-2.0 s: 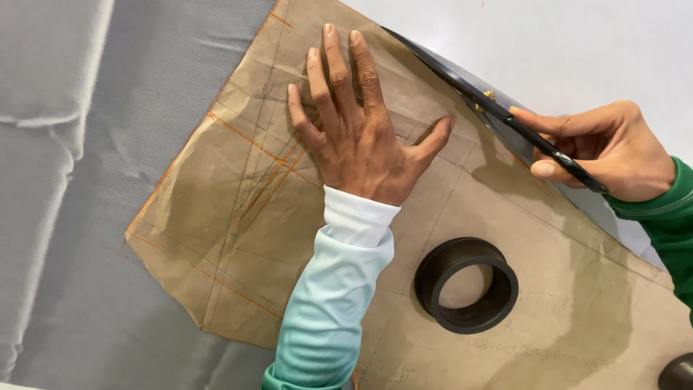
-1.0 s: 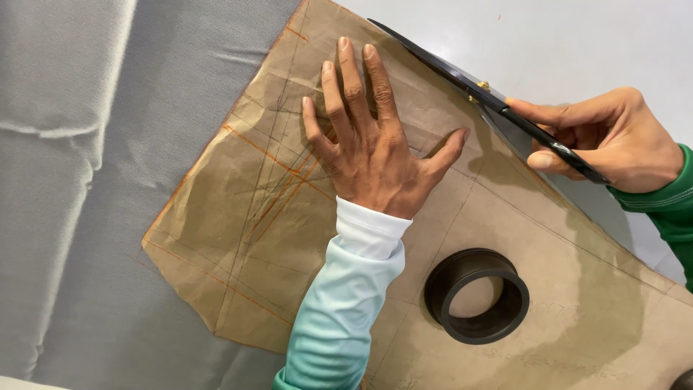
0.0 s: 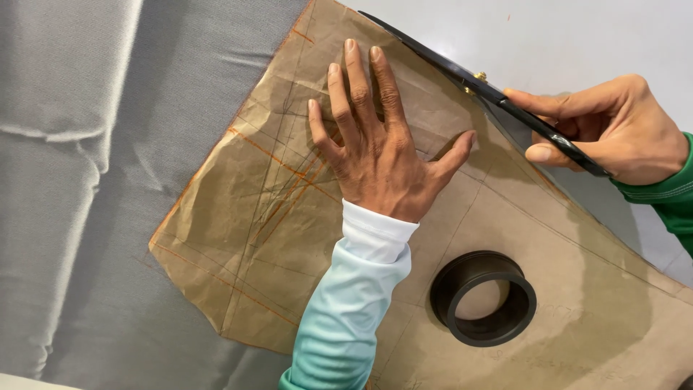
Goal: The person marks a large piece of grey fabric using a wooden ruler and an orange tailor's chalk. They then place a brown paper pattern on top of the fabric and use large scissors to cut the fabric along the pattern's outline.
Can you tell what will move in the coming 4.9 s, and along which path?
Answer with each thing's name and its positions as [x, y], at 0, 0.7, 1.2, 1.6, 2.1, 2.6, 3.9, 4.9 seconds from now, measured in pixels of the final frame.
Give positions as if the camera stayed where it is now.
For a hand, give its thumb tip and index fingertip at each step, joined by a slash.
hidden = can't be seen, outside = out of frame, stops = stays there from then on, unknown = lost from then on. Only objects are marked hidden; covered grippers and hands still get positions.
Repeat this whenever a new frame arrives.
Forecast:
large black scissors: [485, 91] [475, 84] [467, 78] [465, 76] [456, 68] [452, 64] [521, 84] outside
right hand: [531, 158]/[514, 99] [524, 152]/[502, 91] [512, 148]/[491, 88] [514, 142]/[490, 82] [509, 135]/[482, 73] [504, 129]/[479, 74] [570, 158]/[543, 88] outside

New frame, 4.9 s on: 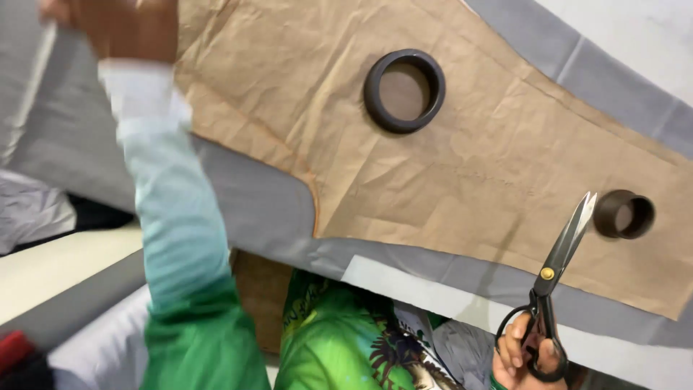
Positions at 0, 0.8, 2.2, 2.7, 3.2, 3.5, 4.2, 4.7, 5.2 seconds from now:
large black scissors: [548, 280] [466, 227] outside outside outside outside outside outside outside
right hand: [549, 340]/[518, 335] [456, 290]/[471, 243] outside outside outside outside outside outside outside

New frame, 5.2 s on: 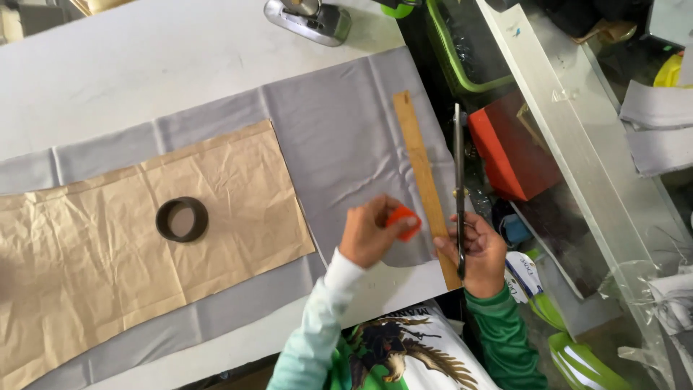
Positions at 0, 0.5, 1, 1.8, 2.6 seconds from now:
large black scissors: [459, 195] [465, 204] [620, 208] [671, 240] [459, 177]
wooden ruler: [426, 190] [416, 198] [562, 130] [652, 143] [406, 171]
square orange tailor's chalk: [403, 223] [414, 258] [507, 234] [563, 215] [434, 221]
small grey fabric offcut: [357, 157] [357, 157] [357, 157] [362, 128] [292, 111]
left hand: [417, 226]/[405, 215] [415, 254]/[398, 213] [293, 261]/[289, 224] [378, 137]/[383, 128] [254, 169]/[245, 151]
right hand: [432, 243]/[451, 219] [426, 257]/[452, 233] [529, 244]/[581, 229] [579, 217]/[645, 232] [443, 218]/[465, 199]

